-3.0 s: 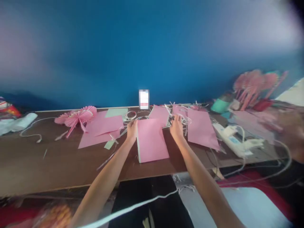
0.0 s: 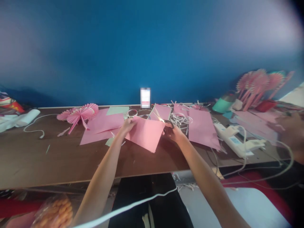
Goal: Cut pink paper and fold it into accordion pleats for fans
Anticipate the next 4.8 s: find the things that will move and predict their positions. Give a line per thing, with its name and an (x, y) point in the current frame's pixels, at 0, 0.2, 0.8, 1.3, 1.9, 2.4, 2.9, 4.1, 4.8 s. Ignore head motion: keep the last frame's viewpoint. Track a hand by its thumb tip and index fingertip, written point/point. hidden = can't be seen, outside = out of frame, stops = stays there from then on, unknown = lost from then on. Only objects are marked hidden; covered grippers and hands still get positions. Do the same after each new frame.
pink paper sheet: (146, 133) (148, 138) (148, 141) stops
black-handled scissors: (164, 123) (162, 122) (160, 128) (161, 128) (161, 130) (153, 139) (161, 129) (161, 133) (161, 133)
left hand: (139, 121)/(136, 123) (141, 123)/(138, 125) (139, 125)/(142, 124) (139, 125)/(142, 124) (141, 123)/(141, 123) stops
right hand: (165, 124)/(160, 124) (164, 123)/(162, 121) (159, 133)/(159, 132) (160, 132)/(159, 131) (161, 134)/(158, 129) (155, 143)/(149, 137) (161, 130)/(160, 131) (160, 137)/(158, 135) (160, 137)/(157, 133)

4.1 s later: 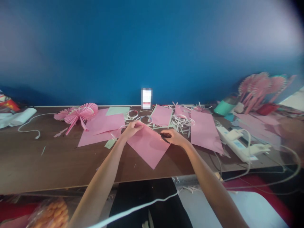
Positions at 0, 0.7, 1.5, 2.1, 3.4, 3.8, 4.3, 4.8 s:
black-handled scissors: (163, 135) (163, 135) (163, 135) (161, 135) (156, 130) stops
right hand: (162, 139)/(160, 137) (162, 139)/(158, 135) (163, 138)/(158, 135) (160, 139)/(160, 138) (155, 134)/(156, 135) (155, 137)/(156, 136) (154, 136)/(154, 135) (155, 136)/(153, 135)

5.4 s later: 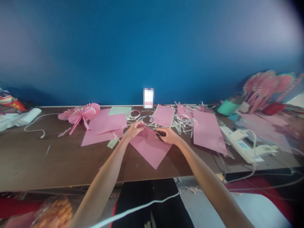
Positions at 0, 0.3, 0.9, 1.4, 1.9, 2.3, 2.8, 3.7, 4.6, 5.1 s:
right hand: (158, 136)/(157, 136) (158, 136)/(156, 136) (158, 136)/(155, 135) (157, 136)/(154, 135) (156, 136)/(154, 135) (157, 135)/(154, 134) (157, 135)/(153, 134) (159, 131)/(158, 128) (162, 137)/(159, 135) (162, 137)/(159, 136)

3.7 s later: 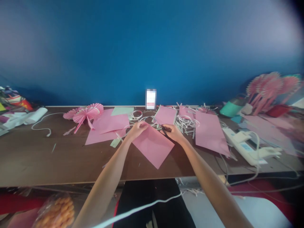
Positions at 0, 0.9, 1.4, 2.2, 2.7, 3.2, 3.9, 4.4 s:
right hand: (161, 131)/(160, 128) (164, 137)/(161, 135) (164, 137)/(161, 136) (163, 138)/(160, 136) (162, 137)/(159, 137) (161, 137)/(159, 137) (160, 136)/(157, 134) (164, 134)/(161, 131)

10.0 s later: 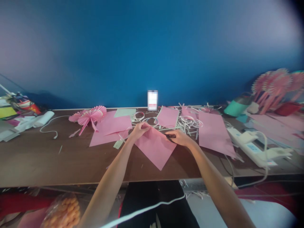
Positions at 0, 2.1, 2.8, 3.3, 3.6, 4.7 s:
right hand: (168, 139)/(163, 136) (162, 137)/(159, 134) (162, 137)/(159, 134) stops

